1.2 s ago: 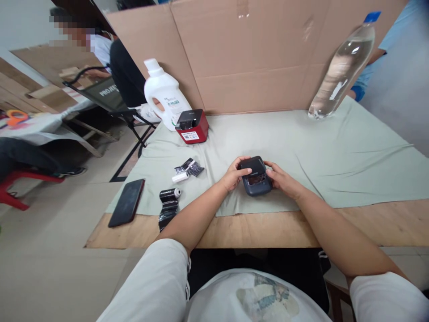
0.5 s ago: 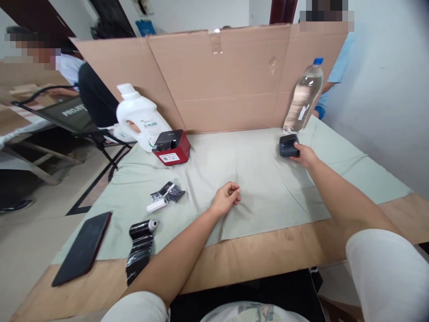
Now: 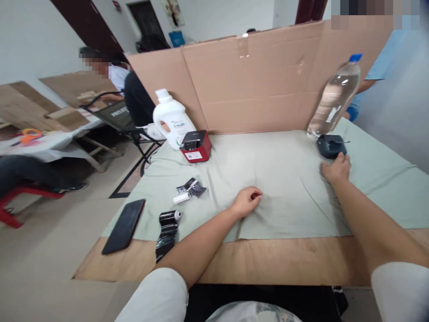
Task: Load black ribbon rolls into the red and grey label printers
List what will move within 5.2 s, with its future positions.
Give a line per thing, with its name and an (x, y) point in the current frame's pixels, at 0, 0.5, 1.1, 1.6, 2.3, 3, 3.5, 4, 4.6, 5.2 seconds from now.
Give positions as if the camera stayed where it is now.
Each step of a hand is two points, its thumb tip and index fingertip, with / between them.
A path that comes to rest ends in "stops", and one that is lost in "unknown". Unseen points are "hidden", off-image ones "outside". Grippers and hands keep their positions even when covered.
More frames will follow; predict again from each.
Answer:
red label printer with black lid: (196, 147) (198, 151) (230, 155) (263, 184) (262, 186) stops
black ribbon roll: hidden hidden hidden hidden hidden hidden (257, 189) (257, 189) (263, 192) (171, 209)
left hand: (260, 199)/(263, 198) (216, 142)/(205, 135) (238, 157)/(228, 146) (270, 202)/(260, 184) (243, 190)/(244, 179) (241, 190)/(242, 167) (242, 190)/(241, 163) (248, 176)/(254, 169) (267, 183)/(263, 183) (183, 203)/(186, 196)
right hand: (323, 162)/(340, 154) (316, 176)/(322, 170) (316, 176)/(322, 170) (316, 176)/(322, 170) (274, 202)/(277, 179) (261, 211)/(259, 198) (260, 212)/(261, 196) (289, 184)/(280, 181) (288, 184)/(280, 183) (285, 186)/(277, 184)

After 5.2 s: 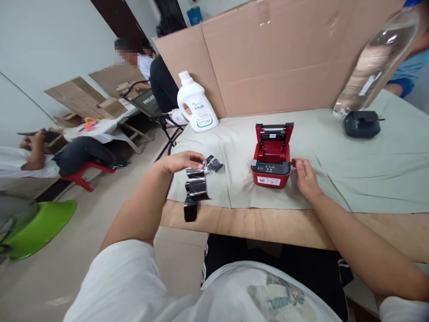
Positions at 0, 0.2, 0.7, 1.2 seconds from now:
black ribbon roll with white core: (196, 188) (196, 188) (194, 187) (230, 182)
black ribbon roll: (195, 174) (173, 187) (177, 201) (177, 201)
left hand: (204, 169)/(206, 166) (184, 181)/(185, 178) (190, 187)/(200, 179) (228, 188)/(239, 179)

